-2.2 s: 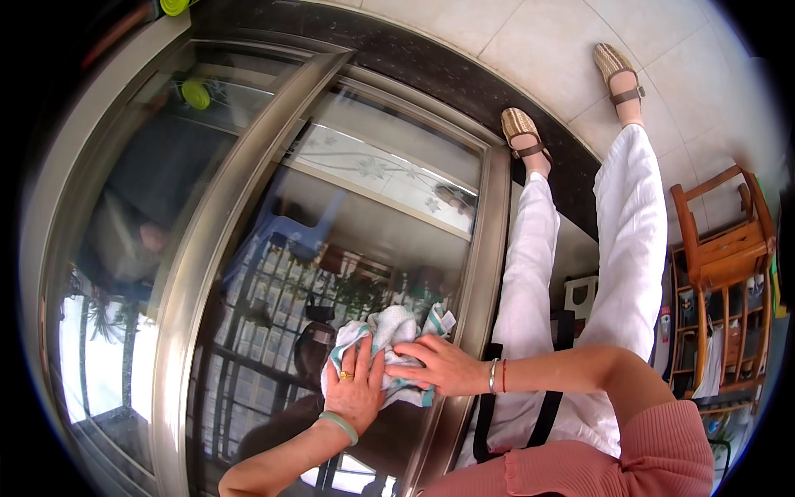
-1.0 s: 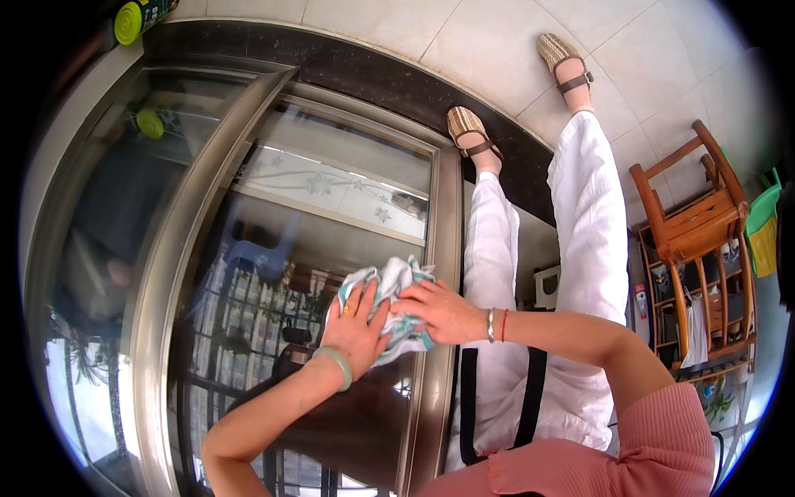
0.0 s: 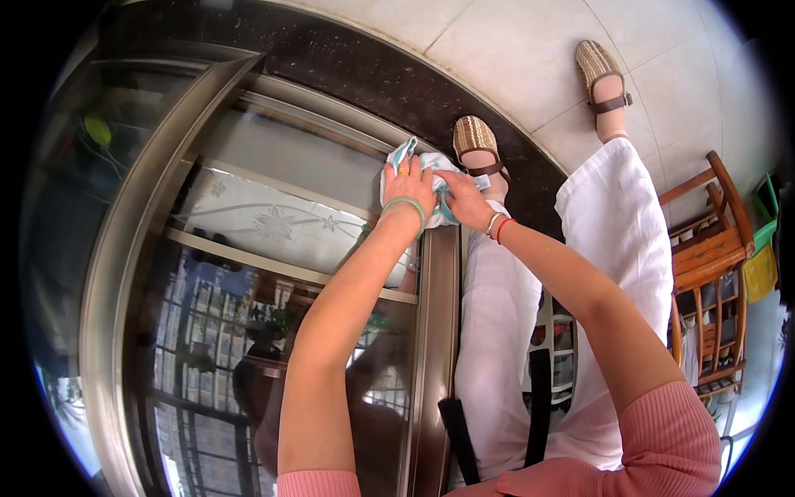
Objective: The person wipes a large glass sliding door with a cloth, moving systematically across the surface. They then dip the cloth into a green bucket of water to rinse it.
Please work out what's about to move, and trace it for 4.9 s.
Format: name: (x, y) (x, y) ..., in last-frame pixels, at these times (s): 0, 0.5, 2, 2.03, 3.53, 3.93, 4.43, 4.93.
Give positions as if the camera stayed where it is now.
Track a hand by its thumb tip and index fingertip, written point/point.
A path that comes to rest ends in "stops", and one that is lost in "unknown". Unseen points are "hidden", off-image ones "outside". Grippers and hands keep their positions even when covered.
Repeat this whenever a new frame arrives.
white cloth with teal stripes: (424, 184) (426, 179) (369, 144) (381, 150) (369, 245) (273, 141) (270, 122) (272, 123)
left hand: (432, 196)/(426, 169) (435, 192)/(427, 169) (390, 156)/(383, 137) (399, 164)/(393, 145) (380, 273)/(374, 235) (276, 168)/(278, 124) (279, 127)/(264, 103) (290, 126)/(260, 99)
right hand: (447, 199)/(436, 173) (451, 196)/(441, 171) (405, 158)/(389, 138) (413, 166)/(400, 146) (412, 261)/(390, 239) (321, 151)/(292, 129) (300, 126)/(286, 107) (314, 142)/(302, 102)

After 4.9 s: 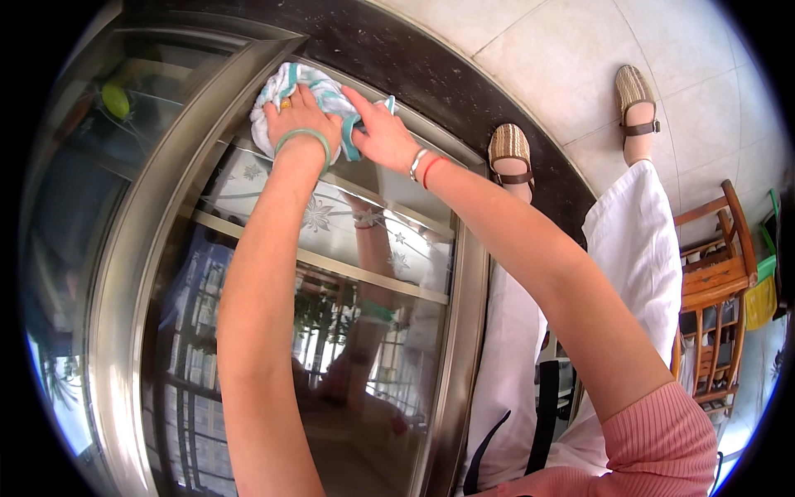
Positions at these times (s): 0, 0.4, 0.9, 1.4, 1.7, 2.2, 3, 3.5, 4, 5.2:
white cloth with teal stripes: (311, 109) (317, 112) (438, 167) (445, 241) (407, 305) (431, 176) (389, 165) (398, 168) (279, 147) (412, 164)
left hand: (329, 114)/(298, 83) (345, 124)/(314, 91) (457, 190)/(436, 160) (459, 261)/(448, 236) (427, 320)/(410, 287) (433, 199)/(427, 174) (406, 190)/(390, 162) (416, 196)/(401, 167) (305, 180)/(283, 149) (429, 191)/(415, 164)
right hand: (355, 134)/(344, 91) (372, 123)/(346, 98) (482, 188)/(460, 173) (488, 258)/(470, 249) (470, 320)/(442, 301) (448, 209)/(439, 176) (430, 198)/(415, 171) (438, 204)/(421, 177) (332, 173)/(300, 156) (446, 199)/(433, 176)

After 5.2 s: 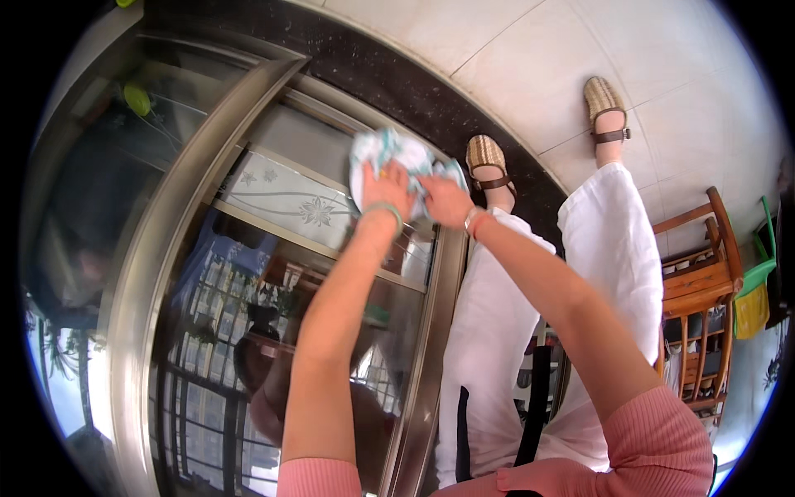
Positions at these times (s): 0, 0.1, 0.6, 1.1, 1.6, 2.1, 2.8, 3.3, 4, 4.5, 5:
white cloth with teal stripes: (396, 169) (413, 207) (352, 489) (163, 376) (242, 201) (238, 203) (301, 91) (253, 167) (239, 44) (265, 62) (245, 39)
left hand: (410, 193)/(399, 169) (422, 232)/(417, 206) (335, 487)/(326, 476) (186, 398)/(157, 366) (258, 234)/(241, 195) (255, 234)/(238, 194) (309, 126)/(305, 99) (268, 198)/(262, 162) (239, 53)/(238, 38) (270, 71)/(273, 58) (256, 45)/(253, 41)
right hand: (425, 200)/(415, 180) (436, 238)/(431, 217) (366, 485)/(341, 465) (219, 401)/(175, 387) (280, 226)/(247, 210) (277, 219)/(244, 198) (315, 120)/(314, 96) (285, 219)/(261, 165) (262, 55)/(246, 40) (292, 86)/(283, 60) (280, 50)/(269, 36)

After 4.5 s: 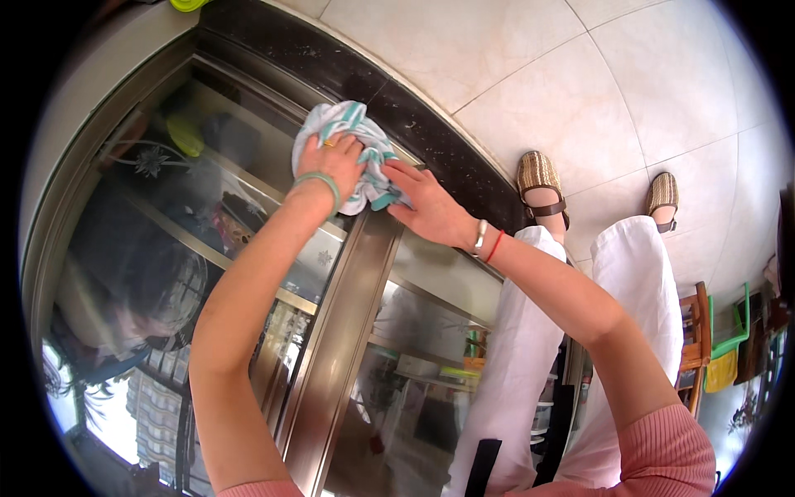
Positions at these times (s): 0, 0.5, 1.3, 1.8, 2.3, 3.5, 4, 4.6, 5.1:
white cloth with teal stripes: (348, 154) (318, 109) (329, 372) outside outside outside (242, 362) (240, 381) (223, 479)
left hand: (350, 162)/(351, 142) (330, 117)/(323, 106) (340, 371)/(332, 346) outside outside outside/(280, 490) (298, 496)/(283, 469) outside/(269, 472) outside/(216, 492)
right hand: (389, 207)/(377, 167) (367, 142)/(352, 117) (390, 403)/(364, 394) outside outside outside (271, 375)/(242, 367) (270, 397)/(243, 392) outside

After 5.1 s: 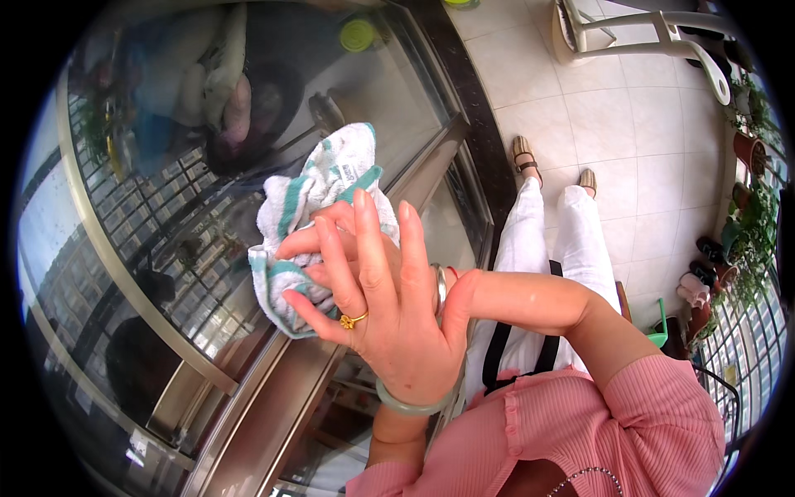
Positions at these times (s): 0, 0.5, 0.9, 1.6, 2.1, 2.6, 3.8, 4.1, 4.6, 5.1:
white cloth with teal stripes: (317, 224) (405, 144) (222, 291) (299, 156) (360, 15) (232, 55) outside (413, 41) (389, 4) (451, 59)
left hand: (406, 219)/(364, 190) (497, 219)/(480, 177) (447, 357)/(462, 320) (429, 191)/(375, 146) (427, 84)/(354, 51) (402, 42)/(327, 15) (426, 14)/outside unknown
right hand: (348, 295)/(329, 269) (405, 175)/(400, 159) (258, 364)/(230, 338) (317, 191)/(309, 168) (346, 13)/(362, 12) (255, 62)/(241, 41) outside (408, 40)/(411, 36) (387, 0)/outside (450, 43)/(455, 45)

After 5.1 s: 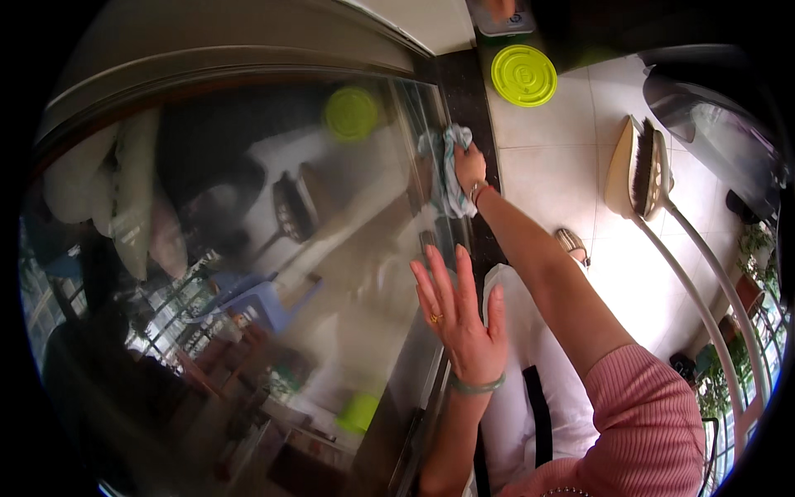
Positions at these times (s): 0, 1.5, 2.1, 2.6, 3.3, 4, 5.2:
white cloth with teal stripes: (448, 169) outside outside hidden hidden hidden hidden
left hand: (498, 289)/(458, 252) outside outside unknown
right hand: (453, 143)/(459, 143) outside outside unknown

